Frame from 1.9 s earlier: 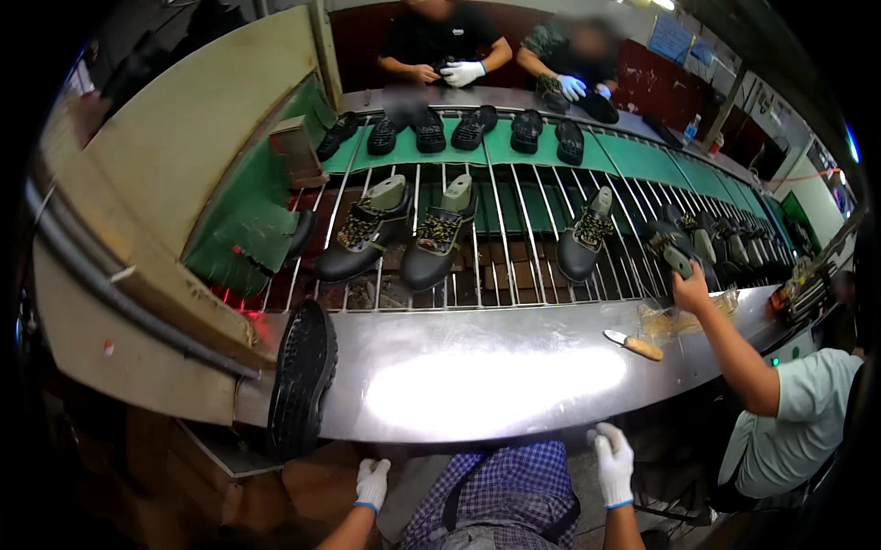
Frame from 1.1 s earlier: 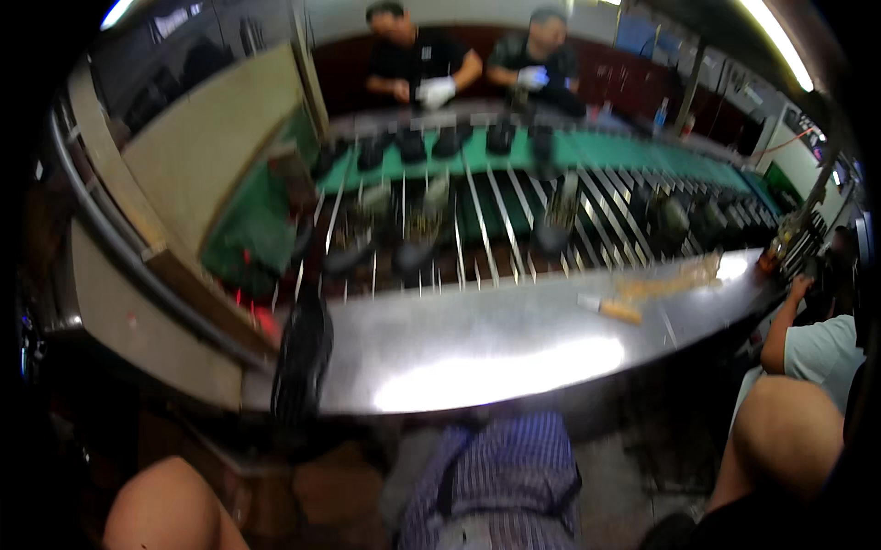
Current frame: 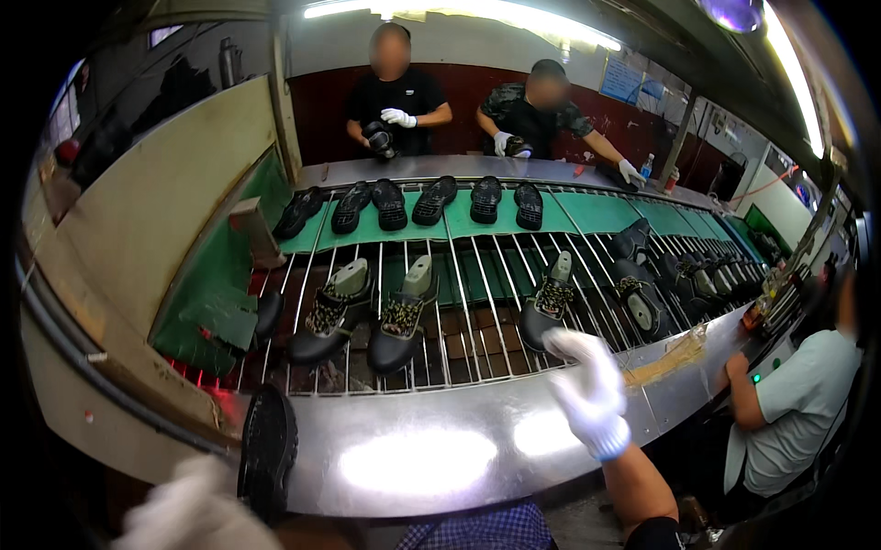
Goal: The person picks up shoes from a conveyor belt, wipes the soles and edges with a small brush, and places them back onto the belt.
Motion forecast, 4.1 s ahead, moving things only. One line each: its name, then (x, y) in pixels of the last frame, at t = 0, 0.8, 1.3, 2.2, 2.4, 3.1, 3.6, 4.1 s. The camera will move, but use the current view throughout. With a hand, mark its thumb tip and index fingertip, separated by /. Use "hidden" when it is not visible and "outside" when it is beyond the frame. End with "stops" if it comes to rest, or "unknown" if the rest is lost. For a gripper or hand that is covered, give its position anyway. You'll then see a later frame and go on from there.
black safety shoe with yellow-flecked laces: (548, 305) (526, 318) (535, 376) (546, 532) (473, 545) (507, 518) (524, 523) outside
black rubber sole: (267, 451) (267, 451) (267, 451) (267, 451) (267, 451) (259, 444) (364, 487) (443, 534)
left hand: outside/(236, 475) (405, 472)/(394, 459) (352, 346)/(347, 316) outside/(524, 546) outside/(481, 516) (266, 394)/(238, 371) (354, 444)/(368, 414) (459, 503)/(487, 492)
right hand: (553, 375)/(568, 329) (538, 315)/(549, 300) (369, 507)/(367, 483) (599, 442)/(570, 422) (511, 491)/(499, 474) (530, 509)/(513, 508) (558, 510)/(497, 520) (523, 549)/(481, 541)

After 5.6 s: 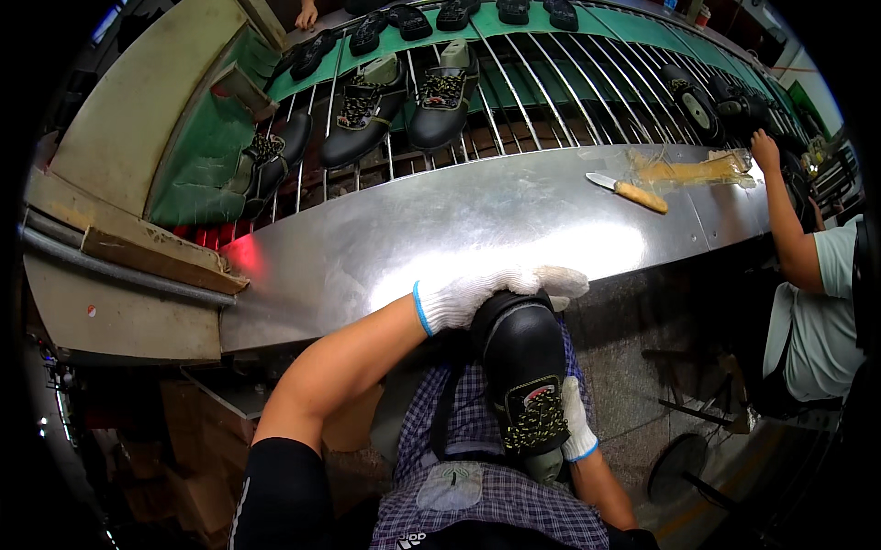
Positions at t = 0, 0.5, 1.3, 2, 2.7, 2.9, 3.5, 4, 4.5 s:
black safety shoe with yellow-flecked laces: (527, 385) (525, 382) (545, 364) (537, 407) (540, 408) (540, 405) (536, 406) (493, 381) (442, 405)
black rubber sole: (493, 337) (492, 338) (486, 362) (451, 363) (477, 352) (458, 363) (471, 359) (476, 361) (482, 364)
left hand: (535, 283)/(571, 285) (532, 282)/(568, 290) (544, 353)/(562, 243) (511, 367)/(500, 347) (526, 325)/(550, 291) (529, 290)/(553, 294) (501, 381)/(519, 302) (447, 400)/(422, 314) (429, 285)/(445, 289)
right hand: (570, 373)/(528, 378) (564, 373)/(526, 372) (581, 363)/(546, 362) (549, 374)/(549, 292) (556, 398)/(550, 299) (549, 388)/(550, 288) (561, 363)/(553, 290) (542, 327)/(517, 306) (454, 423)/(505, 334)

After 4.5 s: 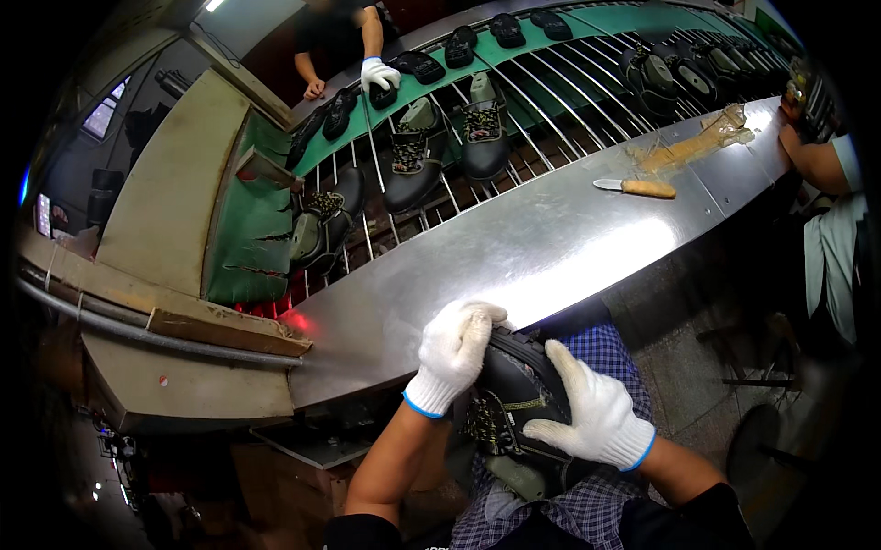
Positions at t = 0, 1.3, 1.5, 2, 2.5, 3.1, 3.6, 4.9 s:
black safety shoe with yellow-flecked laces: (512, 417) (508, 408) (508, 415) (520, 415) (513, 342) (538, 415) (555, 382) (582, 354)
black rubber sole: (540, 368) (523, 345) (524, 344) (510, 327) (520, 331) (546, 427) (566, 454) (583, 382)
left hand: (483, 313)/(497, 314) (470, 311)/(472, 293) (471, 313)/(473, 287) (435, 314)/(457, 283) (377, 286)/(425, 261) (542, 291)/(560, 315) (563, 464)/(549, 427) (586, 422)/(559, 345)
right hand: (526, 431)/(557, 342) (518, 412)/(515, 345) (496, 401)/(498, 313) (514, 408)/(533, 285) (614, 416)/(581, 314) (553, 459)/(533, 404) (572, 463)/(570, 420) (587, 426)/(598, 332)

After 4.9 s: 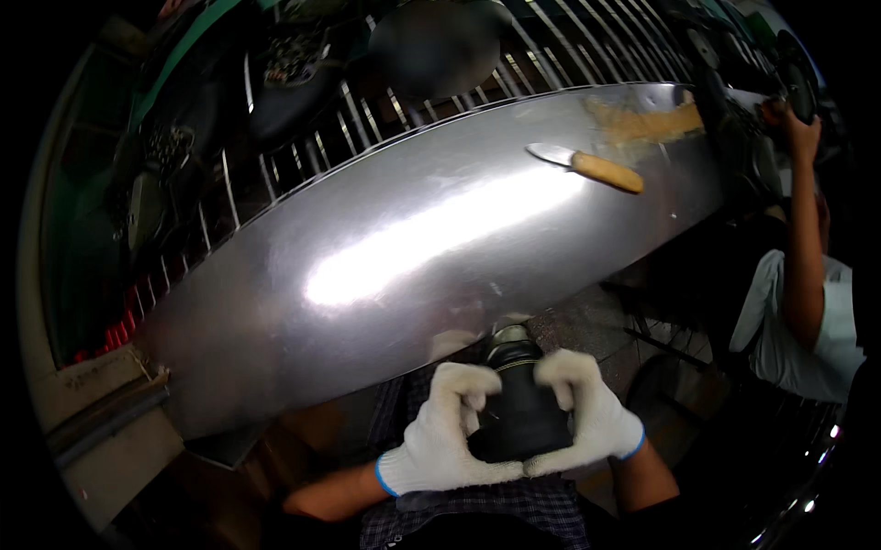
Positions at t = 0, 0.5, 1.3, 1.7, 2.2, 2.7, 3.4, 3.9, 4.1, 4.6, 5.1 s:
black safety shoe with yellow-flecked laces: (518, 392) (523, 350) (414, 320) (398, 348) (377, 333) (387, 316) (387, 309) (380, 320) (382, 327) (375, 323) (378, 313)
black rubber sole: (520, 429) (531, 384) (376, 276) (360, 286) (348, 282) (358, 260) (357, 248) (343, 263) (350, 259) (343, 265) (340, 250)
knife with wooden handle: (586, 166) (586, 166) (655, 146) (489, 261) (370, 330) (389, 329) (428, 280) (436, 253) (472, 269) (480, 244) (515, 195)
left hand: (523, 467)/(491, 384) (444, 403)/(438, 357) (395, 400)/(340, 373) (393, 393)/(293, 285) (374, 380)/(306, 296) (372, 377)/(290, 285) (386, 372)/(317, 262) (375, 378)/(339, 309) (388, 360)/(322, 266) (434, 303)/(367, 192) (458, 257)/(405, 162)
right hand: (525, 474)/(540, 368) (500, 430)/(506, 391) (655, 164)/(652, 138) (503, 303)/(513, 251) (389, 372)/(424, 322) (380, 370)/(414, 337) (433, 317)/(458, 280) (458, 294)/(472, 261) (483, 309)/(498, 263) (487, 316)/(482, 285) (508, 218)/(530, 191)

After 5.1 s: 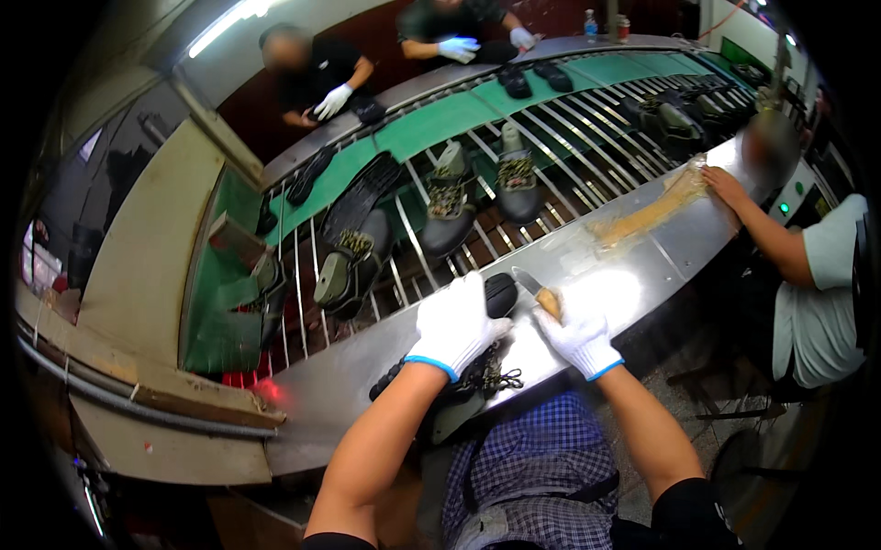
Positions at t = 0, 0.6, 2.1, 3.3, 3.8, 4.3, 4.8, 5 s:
black safety shoe with yellow-flecked laces: (461, 364) (437, 376) (425, 380) (421, 378) (420, 379) (419, 380) (422, 373) (427, 377)
black rubber sole: (440, 327) (408, 345) (387, 359) (391, 348) (395, 351) (380, 353) (377, 352) (370, 361)
knife with wooden handle: (541, 294) (524, 328) (478, 350) (487, 334) (476, 305) (437, 307) (468, 380) (446, 369)
left hand: (506, 328)/(472, 280) (386, 418)/(340, 374) (482, 363)/(446, 301) (477, 361)/(447, 295) (480, 383)/(465, 309) (474, 372)/(449, 325) (377, 394)/(336, 341) (409, 373)/(390, 325)
right hand: (537, 308)/(550, 290) (519, 337)/(524, 323) (473, 357)/(491, 351) (484, 345)/(480, 359) (481, 334)/(472, 310) (451, 329)/(452, 296) (481, 399)/(475, 356) (466, 386)/(453, 353)

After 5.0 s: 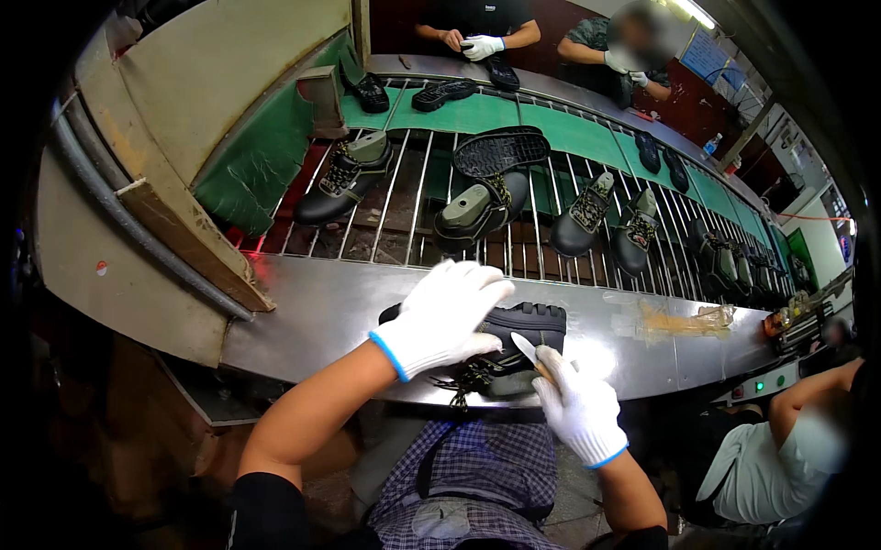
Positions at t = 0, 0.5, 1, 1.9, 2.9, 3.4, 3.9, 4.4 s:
black safety shoe with yellow-flecked laces: (479, 352) (486, 356) (476, 342) (554, 362) (671, 271) (671, 271) (671, 271) hidden
black rubber sole: (482, 316) (479, 321) (466, 309) (608, 364) (686, 256) (686, 256) hidden hidden
knife with wooden handle: (538, 362) (576, 356) (600, 336) (598, 346) stops
black rubber sole: (501, 154) (501, 154) (501, 154) (501, 154) (504, 166) (511, 152) (431, 239) (391, 371)
black rubber sole: (500, 139) (500, 139) (500, 139) (500, 139) (510, 139) (527, 124) (534, 234) (452, 358)
left hand: (491, 344)/(503, 291) (499, 350)/(502, 314) (379, 320)/(374, 291) (430, 299)/(429, 285) (481, 153)/(462, 148) (478, 140)/(477, 137) (410, 177)/(429, 158) (385, 305)/(392, 291)
right hand: (538, 384)/(546, 349) (556, 381)/(548, 347) (591, 348)/(613, 318) (616, 397)/(595, 367) (543, 374)/(546, 373) (529, 377)/(534, 374) (542, 360)/(557, 345) (450, 383)/(464, 355)

